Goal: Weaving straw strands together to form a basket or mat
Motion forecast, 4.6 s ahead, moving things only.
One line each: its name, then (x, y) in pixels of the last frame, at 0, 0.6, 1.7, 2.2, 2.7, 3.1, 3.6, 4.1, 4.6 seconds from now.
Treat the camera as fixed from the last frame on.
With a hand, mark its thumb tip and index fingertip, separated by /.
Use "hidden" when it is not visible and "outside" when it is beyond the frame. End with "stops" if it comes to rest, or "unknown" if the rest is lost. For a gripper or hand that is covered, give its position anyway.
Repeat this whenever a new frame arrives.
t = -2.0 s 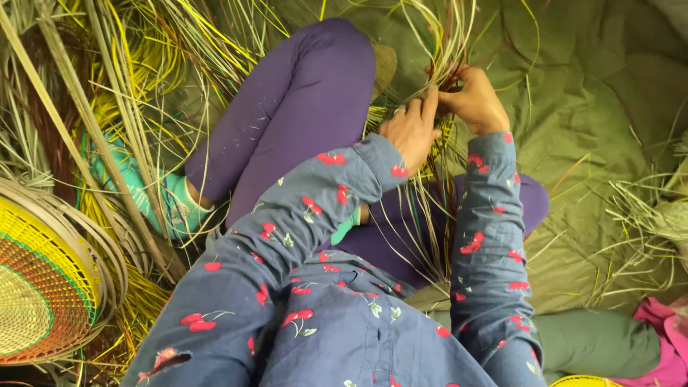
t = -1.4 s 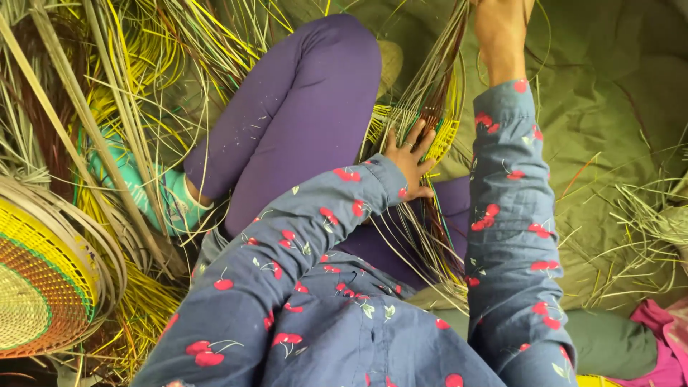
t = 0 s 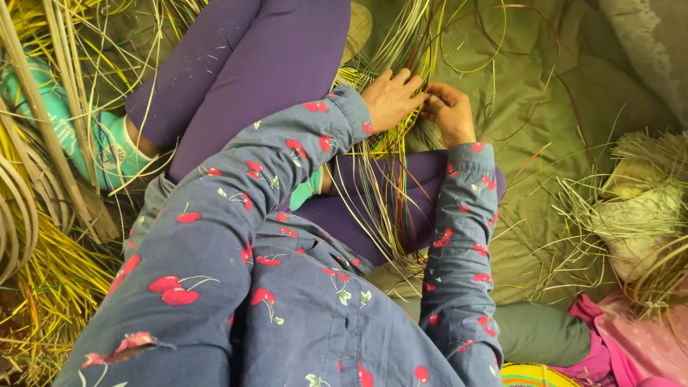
long yellow weaving strand: (484, 65) (486, 60) (527, 113) (543, 88) (560, 34) (559, 31) (502, 13) (484, 88) (507, 58)
left hand: (405, 102)/(422, 94) (407, 104)/(420, 97) (427, 104)/(416, 105) (414, 84)/(409, 90) (419, 83)/(410, 89) (418, 53)/(417, 65) (425, 72)/(421, 79) (433, 88)/(435, 91) (432, 84)/(421, 99)
right hand: (429, 99)/(423, 89) (451, 85)/(446, 91) (672, 144)/(651, 160) (434, 90)/(431, 83) (426, 97)/(424, 97) (424, 92)/(424, 85) (420, 89)/(419, 86) (515, 115)/(523, 125) (547, 84)/(565, 79)

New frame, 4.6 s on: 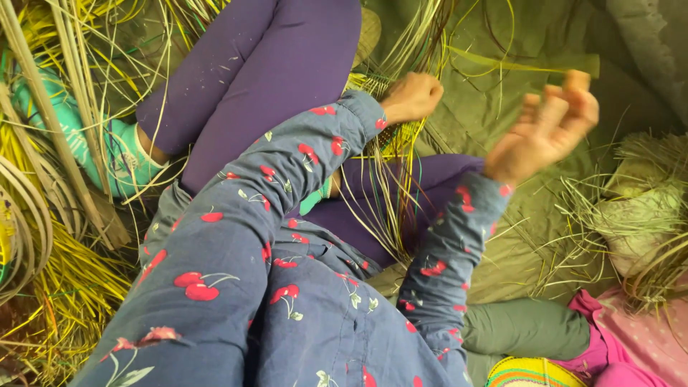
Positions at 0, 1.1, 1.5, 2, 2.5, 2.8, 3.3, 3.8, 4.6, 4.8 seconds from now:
partly woven multicolored straw piece: (400, 125) (396, 105) (397, 102) (396, 110) (390, 124) (399, 123) (399, 125) (397, 130) (400, 121) (399, 120)
long yellow weaving strand: (516, 67) (419, 49) (419, 45) (436, 52) (494, 97) (532, 87) (535, 68) (532, 82) (452, 62) (454, 45)
left hand: (438, 89)/(427, 104) outside/(418, 19) (438, 7)/(415, 23) (402, 40)/(431, 40) (439, 93)/(443, 94) (446, 111)/(442, 111) (430, 104)/(422, 110) (424, 103)/(427, 116) (417, 93)/(417, 96) (407, 92)/(412, 98)
right hand: (556, 95)/(575, 91) (434, 95)/(436, 92) (430, 90)/(435, 87) (424, 87)/(428, 94) (537, 125)/(549, 139) (599, 128)/(605, 140) (589, 127)/(580, 97) (573, 123)/(658, 136) (475, 89)/(473, 76) (436, 94)/(433, 88)

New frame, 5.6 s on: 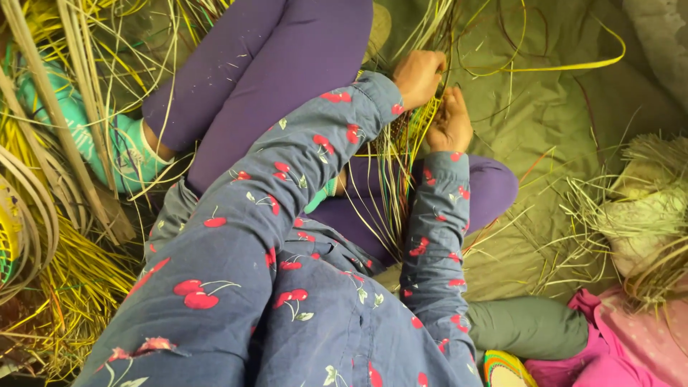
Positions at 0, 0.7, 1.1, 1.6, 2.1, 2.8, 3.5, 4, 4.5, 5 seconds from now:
partly woven multicolored straw piece: (411, 120) (408, 123) (408, 123) (404, 116) (404, 114) (404, 109) (406, 122) (403, 113) (400, 105) (390, 111)
long yellow weaving strand: (559, 68) (555, 74) (559, 81) (476, 64) (427, 88) outside (565, 149) (581, 59) (504, 26) (487, 21)
left hand: (437, 74)/(441, 73) (460, 101)/(449, 101) (456, 95)/(446, 107) (416, 85)/(411, 84) (401, 86)/(401, 76) (439, 62)/(433, 66) (441, 90)/(454, 91) (415, 86)/(407, 82) (417, 77)/(401, 93) (396, 54)/(387, 49)
right hand: (449, 98)/(456, 91) (646, 124)/(652, 118) (621, 124)/(687, 143) (478, 89)/(470, 91) (443, 89)/(440, 91) (441, 90)/(448, 91) outside (485, 76)/(479, 77) (444, 91)/(437, 91) (394, 66)/(396, 61)

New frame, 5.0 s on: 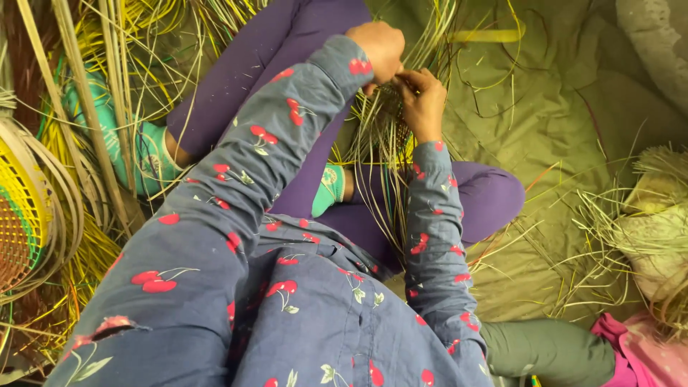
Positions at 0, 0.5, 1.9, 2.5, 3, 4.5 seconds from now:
partly woven multicolored straw piece: (391, 120) (399, 130) (412, 108) (408, 118) (400, 122) (391, 129)
right hand: (394, 79)/(395, 74) (385, 81)/(387, 75) (387, 110)/(388, 113) (431, 34)/(425, 29) (392, 75)/(392, 71) (399, 70)/(396, 78)

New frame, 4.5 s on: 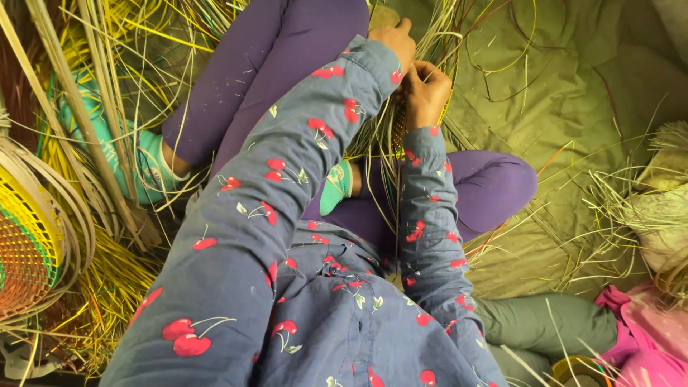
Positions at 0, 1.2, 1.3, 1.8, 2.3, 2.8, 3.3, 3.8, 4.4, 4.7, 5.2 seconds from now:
partly woven multicolored straw piece: (398, 120) (417, 103) (416, 107) (403, 116) (420, 104) (420, 104) (415, 107) (404, 123) (405, 124) (403, 125) (399, 128)
right hand: (405, 61)/(402, 70) (382, 90)/(383, 94) (378, 97)/(383, 106) (413, 83)/(409, 79) (385, 97)/(389, 111) (385, 108)/(385, 107) (384, 97)/(382, 108) (418, 54)/(417, 53) (403, 69)/(403, 68) (400, 70)/(401, 73) (399, 87)/(396, 90)

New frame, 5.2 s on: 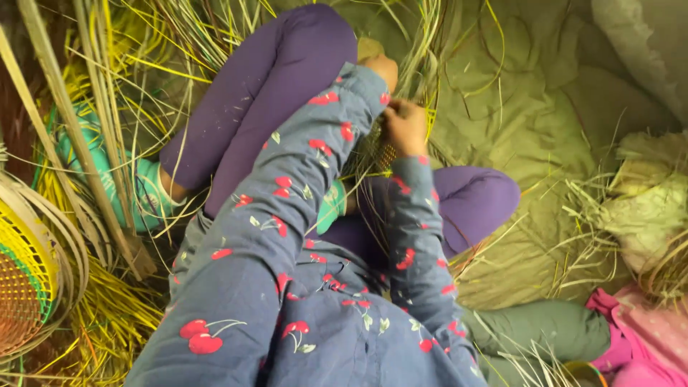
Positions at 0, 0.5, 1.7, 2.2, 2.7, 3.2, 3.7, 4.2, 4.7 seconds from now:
partly woven multicolored straw piece: (389, 142) (399, 137) (406, 116) (401, 124) (399, 127) (405, 116) (400, 128) (395, 130) (397, 134)
right hand: (388, 103)/(386, 106) (401, 70)/(403, 76) (380, 110)/(379, 117) (432, 49)/(427, 48) (417, 85)/(414, 86) (377, 110)/(382, 114) (418, 46)/(420, 50) (398, 97)/(396, 95) (416, 64)/(413, 69)

